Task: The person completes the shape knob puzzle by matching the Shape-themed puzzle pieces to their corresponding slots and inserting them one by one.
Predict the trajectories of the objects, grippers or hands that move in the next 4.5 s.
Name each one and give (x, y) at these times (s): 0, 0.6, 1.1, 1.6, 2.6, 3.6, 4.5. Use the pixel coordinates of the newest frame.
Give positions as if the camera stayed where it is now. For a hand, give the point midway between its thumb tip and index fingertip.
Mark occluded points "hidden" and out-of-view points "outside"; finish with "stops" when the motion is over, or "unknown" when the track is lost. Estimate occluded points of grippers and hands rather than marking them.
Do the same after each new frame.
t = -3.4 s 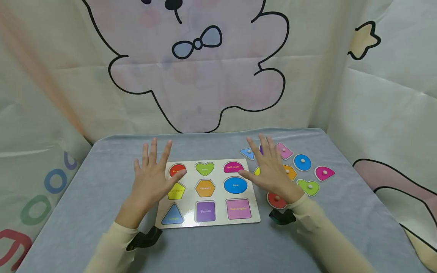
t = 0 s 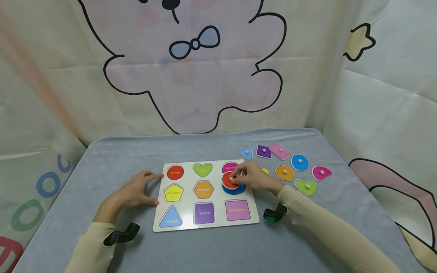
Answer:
red circle puzzle piece: (231, 180) (213, 174) (200, 169) (194, 168) (182, 168) (174, 172) (175, 172)
right hand: (233, 181) (215, 175) (203, 170) (195, 169) (183, 168) (175, 173) (181, 172)

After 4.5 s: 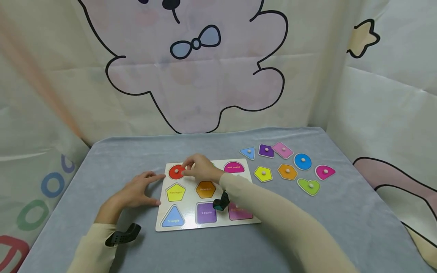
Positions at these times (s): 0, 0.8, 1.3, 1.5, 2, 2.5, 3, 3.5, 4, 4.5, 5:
right hand: (183, 172) (207, 174) (224, 176) (232, 176) (249, 178) (263, 179) (274, 181) (291, 179) (305, 179) (313, 184) (315, 187)

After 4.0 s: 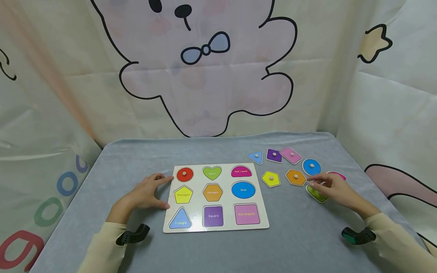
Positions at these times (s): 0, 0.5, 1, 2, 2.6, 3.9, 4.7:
green heart puzzle piece: (316, 193) (316, 193) (317, 193) (307, 190) (293, 184) (267, 177) (251, 171)
right hand: (313, 184) (322, 190) (324, 193) (314, 191) (300, 186) (273, 178) (256, 173)

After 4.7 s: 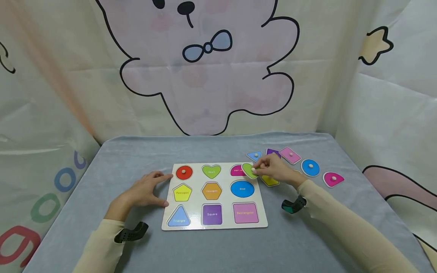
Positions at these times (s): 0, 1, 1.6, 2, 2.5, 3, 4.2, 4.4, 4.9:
green heart puzzle piece: (251, 170) (231, 167) (219, 170) (213, 170) stops
right hand: (256, 172) (235, 167) (222, 170) (216, 170) (213, 170) (214, 171) (213, 171) (214, 170) (222, 167)

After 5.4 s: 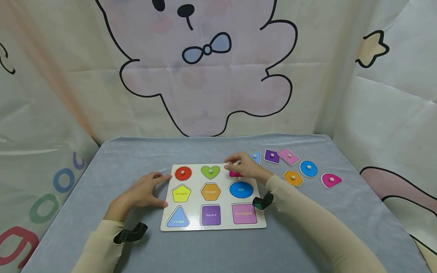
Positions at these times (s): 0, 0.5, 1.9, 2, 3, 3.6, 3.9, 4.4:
right hand: (227, 165) (236, 164) (274, 165) (277, 165) (310, 168) (330, 171) (333, 174) (334, 179)

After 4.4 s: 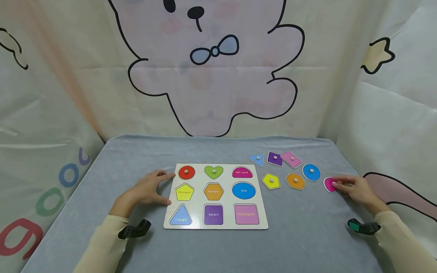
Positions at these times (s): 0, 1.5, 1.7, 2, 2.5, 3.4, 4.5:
magenta half-round puzzle piece: (333, 184) (329, 180) (328, 178) (323, 173) (315, 171) (298, 169) (273, 166)
right hand: (337, 183) (335, 181) (334, 180) (330, 175) (322, 173) (304, 171) (279, 168)

